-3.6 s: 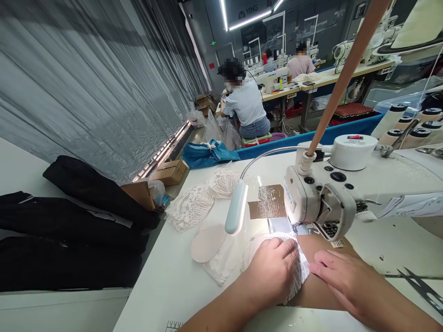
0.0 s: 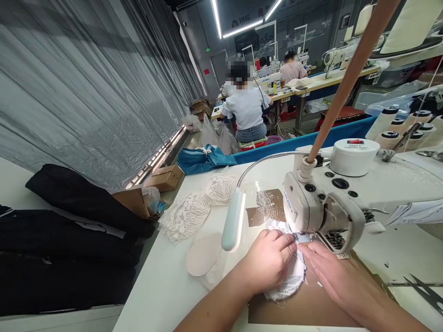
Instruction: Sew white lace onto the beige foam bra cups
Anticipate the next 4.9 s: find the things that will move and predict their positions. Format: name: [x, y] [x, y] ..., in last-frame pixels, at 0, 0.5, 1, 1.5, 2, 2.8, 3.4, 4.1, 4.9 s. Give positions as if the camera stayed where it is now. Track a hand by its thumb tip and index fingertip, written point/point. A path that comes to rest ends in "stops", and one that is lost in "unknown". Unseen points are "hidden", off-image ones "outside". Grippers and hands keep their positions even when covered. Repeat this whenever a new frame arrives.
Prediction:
beige foam bra cup with white lace: [282, 261] [278, 250] [274, 244] [273, 242] [274, 242] [276, 244] [275, 240] [273, 239] [272, 234]
left hand: [290, 261]/[299, 246] [292, 260]/[299, 246] [294, 260]/[295, 245] [292, 263]/[299, 254] [295, 265]/[293, 255] [296, 262]/[297, 244] [292, 261]/[294, 263] [299, 273]/[300, 258] [294, 260]/[296, 250]
right hand: [321, 262]/[297, 245] [319, 264]/[297, 248] [319, 259]/[297, 243] [327, 265]/[298, 254] [327, 271]/[297, 255] [327, 262]/[299, 246] [314, 258]/[299, 244] [322, 268]/[301, 262] [325, 263]/[298, 248]

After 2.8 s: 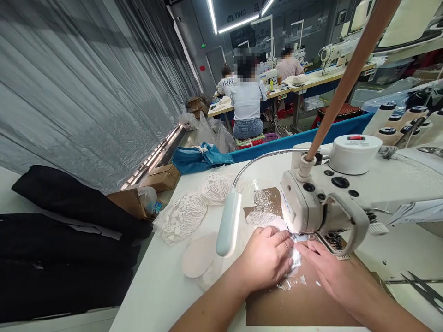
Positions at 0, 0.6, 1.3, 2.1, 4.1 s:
beige foam bra cup with white lace: [274, 243] [273, 240] [271, 239] [270, 234] [246, 219]
beige foam bra cup with white lace: [199, 257] [199, 257] [199, 257] [199, 257] [294, 287]
left hand: [295, 262]/[295, 243] [290, 261]/[293, 263] [297, 274]/[299, 258] [293, 260]/[295, 250] [283, 266]/[276, 259]
right hand: [326, 262]/[297, 245] [312, 257]/[297, 244] [320, 268]/[300, 262] [323, 262]/[297, 248] [310, 285]/[328, 300]

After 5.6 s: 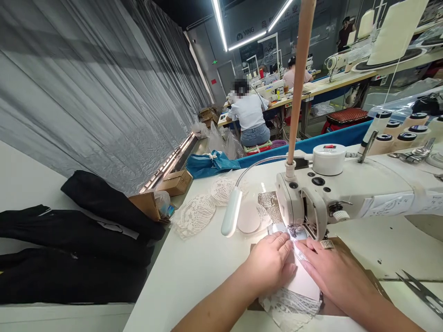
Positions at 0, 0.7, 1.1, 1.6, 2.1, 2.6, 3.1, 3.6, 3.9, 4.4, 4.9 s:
beige foam bra cup with white lace: [294, 277] [282, 265] [278, 263] [276, 259] [277, 259] [278, 261] [280, 264] [280, 263] [280, 264] [279, 254] [275, 246]
left hand: [296, 267]/[294, 242] [297, 274]/[294, 253] [296, 273]/[288, 257] [287, 261]/[289, 255] [286, 264]/[295, 252] [288, 260]/[292, 254] [291, 258]/[293, 244] [293, 263]/[299, 253] [291, 261]/[298, 247] [290, 255]/[297, 242] [287, 248]/[294, 237]
right hand: [309, 254]/[297, 245] [315, 248]/[305, 248] [313, 260]/[297, 255] [315, 262]/[301, 261] [313, 258]/[294, 247] [316, 257]/[295, 249] [313, 252]/[299, 244] [313, 256]/[297, 249] [313, 257]/[297, 247] [313, 255]/[298, 246] [317, 256]/[295, 244]

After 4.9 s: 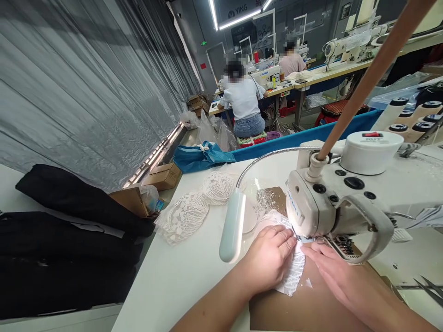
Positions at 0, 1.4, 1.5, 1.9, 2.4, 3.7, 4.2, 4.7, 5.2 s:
beige foam bra cup with white lace: [280, 252] [277, 249] [277, 249] [277, 247] [278, 247] [274, 238] [269, 232] [268, 231] [272, 243]
left hand: [294, 255]/[301, 241] [289, 257]/[281, 267] [292, 262]/[288, 266] [295, 266]/[304, 255] [300, 265]/[304, 247] [296, 257]/[300, 249] [290, 251]/[297, 239] [291, 250]/[295, 236] [303, 282]/[284, 241]
right hand: [325, 261]/[300, 247] [325, 271]/[305, 273] [325, 271]/[304, 268] [327, 269]/[299, 262] [327, 260]/[302, 247] [334, 267]/[304, 252] [333, 261]/[305, 248] [328, 263]/[306, 252] [326, 261]/[303, 248]

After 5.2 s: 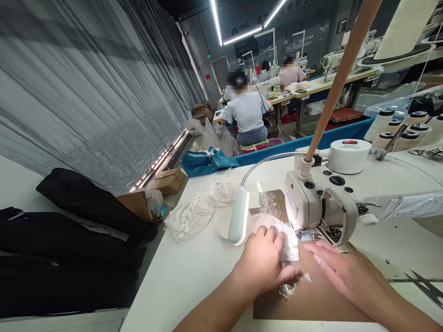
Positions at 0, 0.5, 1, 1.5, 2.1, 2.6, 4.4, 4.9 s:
beige foam bra cup with white lace: [273, 240] [277, 246] [271, 250] [282, 257] [276, 254] [278, 248] [287, 298] [287, 316]
black thread snips: [426, 289] [426, 289] [426, 289] [426, 289] [426, 289] [426, 289] hidden [352, 275]
left hand: [301, 274]/[284, 238] [291, 262]/[286, 268] [281, 239]/[277, 252] [287, 275]/[289, 258] [301, 274]/[303, 259] [299, 261]/[302, 250] [294, 291]/[283, 242] [303, 290]/[299, 281]
right hand: [323, 256]/[303, 245] [317, 257]/[302, 247] [292, 259]/[289, 246] [340, 317]/[320, 305] [336, 294]/[311, 282] [329, 278]/[312, 276] unknown

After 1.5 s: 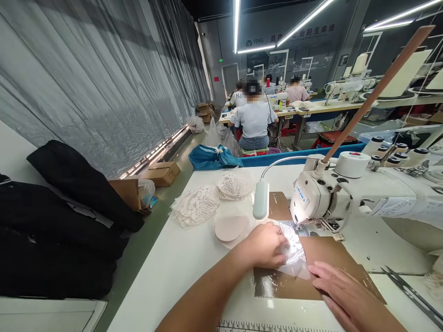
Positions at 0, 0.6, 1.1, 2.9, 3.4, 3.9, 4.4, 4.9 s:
beige foam bra cup with white lace: [282, 247] [277, 245] [279, 240] [288, 277] [287, 292] [288, 299] [289, 303] [289, 313]
black thread snips: [412, 293] [412, 293] [412, 293] hidden [341, 270] [316, 271] [316, 272] [308, 277]
left hand: [286, 261]/[289, 248] [300, 261]/[301, 250] [299, 250]/[301, 243] [296, 271]/[286, 233] [303, 270]/[297, 266] [306, 275]/[303, 274] [308, 280]/[300, 283] [299, 290]/[303, 277]
right hand: [330, 296]/[314, 287] [326, 281]/[306, 270] [322, 267]/[307, 265] unknown

